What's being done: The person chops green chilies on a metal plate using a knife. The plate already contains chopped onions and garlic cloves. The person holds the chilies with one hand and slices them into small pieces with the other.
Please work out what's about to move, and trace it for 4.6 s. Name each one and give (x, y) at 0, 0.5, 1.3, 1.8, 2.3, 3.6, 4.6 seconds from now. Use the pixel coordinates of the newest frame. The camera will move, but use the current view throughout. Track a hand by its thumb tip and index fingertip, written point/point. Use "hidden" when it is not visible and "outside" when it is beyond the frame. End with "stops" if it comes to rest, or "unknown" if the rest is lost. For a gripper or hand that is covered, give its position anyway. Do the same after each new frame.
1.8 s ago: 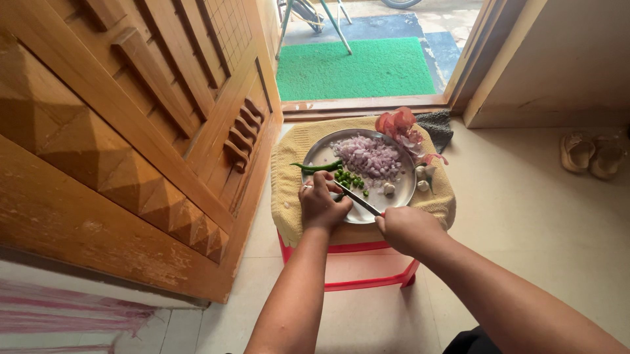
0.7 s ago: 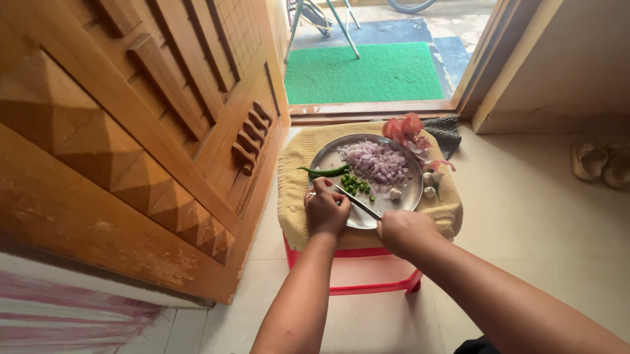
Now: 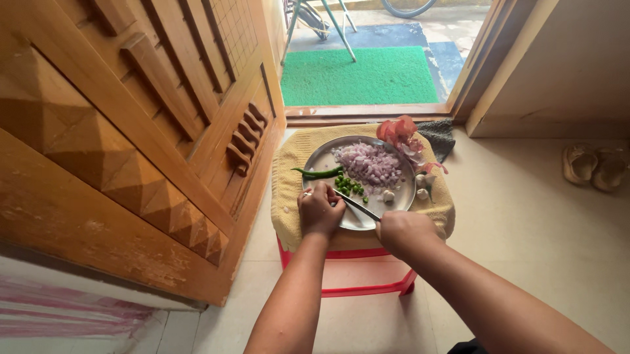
left hand: (339, 197)/(333, 195) (340, 199)/(333, 195) (342, 199)/(329, 186) (336, 196)/(325, 182) (325, 193)/(321, 187) (331, 200)/(330, 201) (334, 203)/(331, 202)
right hand: (381, 224)/(391, 234) (372, 220)/(387, 230) (368, 213)/(379, 221) (392, 230)/(403, 241) (390, 225)/(406, 237) (379, 229)/(393, 240) (388, 228)/(396, 235)

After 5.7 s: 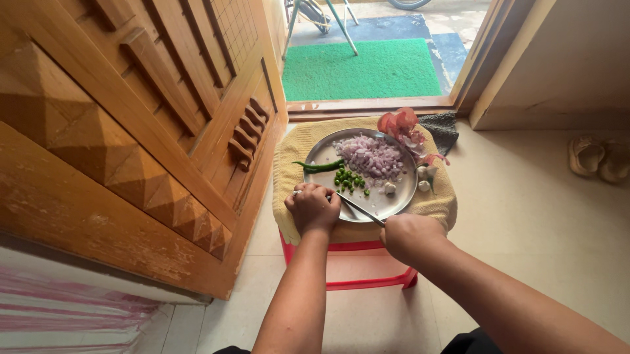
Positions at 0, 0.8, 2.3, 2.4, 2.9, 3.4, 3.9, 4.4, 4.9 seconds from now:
kitchen knife: (363, 211) (366, 172) (425, 141) (423, 142) (344, 136) (292, 148) (304, 154) (374, 170) (372, 198)
long green chili: (320, 166) (320, 166) (320, 166) (320, 166) (320, 166) (312, 168) (325, 180) (338, 194) (332, 186)
left hand: (333, 194)/(331, 198) (328, 190)/(331, 195) (325, 188)/(318, 181) (325, 187)/(318, 181) (324, 186)/(321, 180) (323, 188)/(317, 175) (330, 191)/(317, 167) (334, 195)/(333, 188) (330, 191)/(326, 184)
right hand: (386, 232)/(397, 240) (380, 197)/(392, 209) (433, 175)/(439, 170) (431, 174)/(439, 171) (364, 162)/(368, 157) (318, 159)/(320, 158) (327, 187)/(328, 175) (382, 200)/(390, 200) (395, 211)/(404, 217)

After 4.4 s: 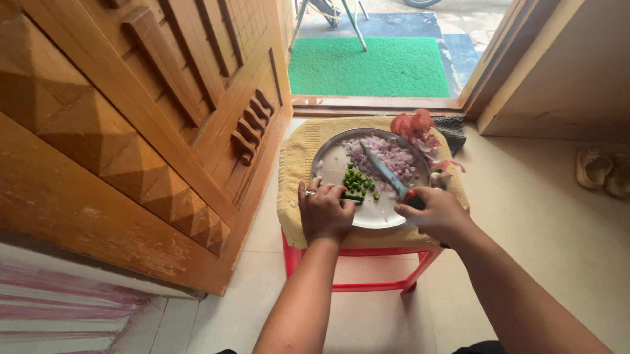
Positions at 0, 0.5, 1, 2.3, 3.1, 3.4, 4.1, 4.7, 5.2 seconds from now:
kitchen knife: (388, 174) (384, 203) (376, 191) (367, 201) (358, 196) (370, 204) (369, 199) (360, 194) (357, 192)
left hand: (344, 198)/(343, 190) (341, 194)/(337, 186) (343, 196)/(334, 199) (341, 194)/(338, 192) stops
right hand: (395, 207)/(403, 207) (409, 218)/(417, 225) (398, 204)/(408, 214) (389, 223)/(396, 227) (385, 219)/(384, 221) (400, 228)/(402, 228) (388, 218)/(398, 222) (386, 217)/(387, 222) (385, 218)/(384, 218)

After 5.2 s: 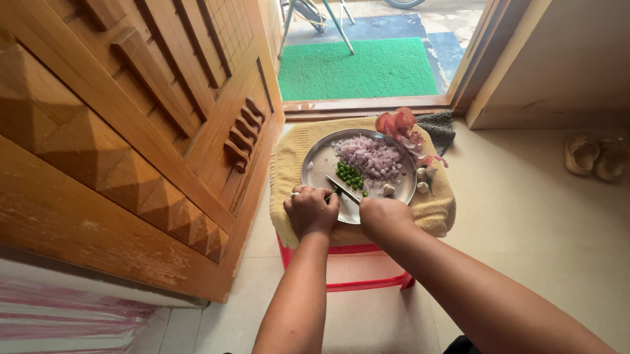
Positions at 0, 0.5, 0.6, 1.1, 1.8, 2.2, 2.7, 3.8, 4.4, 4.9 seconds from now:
kitchen knife: (345, 192) (361, 207) (360, 204) (355, 192) (344, 192) (359, 206) (351, 194) (343, 189) (348, 197) (352, 204)
right hand: (374, 215)/(373, 215) (391, 227)/(391, 228) (389, 226)/(389, 225) (378, 212)/(382, 216) (367, 214)/(368, 217) (387, 230)/(387, 233) (374, 213)/(377, 217) (368, 211)/(367, 213) (374, 222)/(373, 220) (380, 228)/(379, 225)

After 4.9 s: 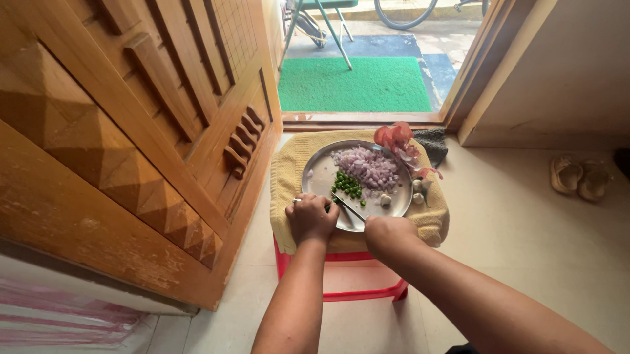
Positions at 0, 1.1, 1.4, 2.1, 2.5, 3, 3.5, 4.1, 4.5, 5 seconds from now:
kitchen knife: (351, 210) (345, 204) (341, 200) (347, 209) (352, 214) (356, 197) (350, 201) (352, 202) (349, 202) (338, 193)
right hand: (379, 235)/(377, 232) (368, 224)/(371, 224) (365, 221)/(366, 222) (374, 234)/(374, 232) (380, 242)/(380, 238) (382, 217)/(382, 219) (369, 222)/(375, 223) (373, 224)/(379, 225) (375, 224)/(374, 226) (363, 215)/(362, 216)

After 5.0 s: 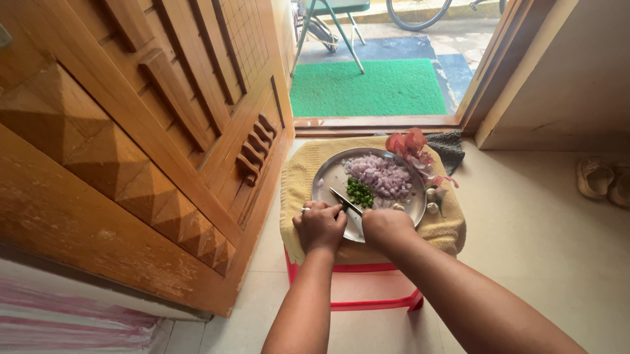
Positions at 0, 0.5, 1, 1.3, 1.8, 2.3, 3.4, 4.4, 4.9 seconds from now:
kitchen knife: (348, 204) (359, 215) (365, 223) (365, 220) (368, 216) (363, 220) (347, 208) (361, 215) (360, 216)
right hand: (374, 227)/(373, 227) (388, 237)/(388, 237) (394, 249)/(394, 246) (393, 245)/(392, 240) (391, 238)/(397, 239) (382, 242)/(392, 243) (372, 231)/(373, 231) (388, 238)/(387, 236) (381, 234)/(387, 238)

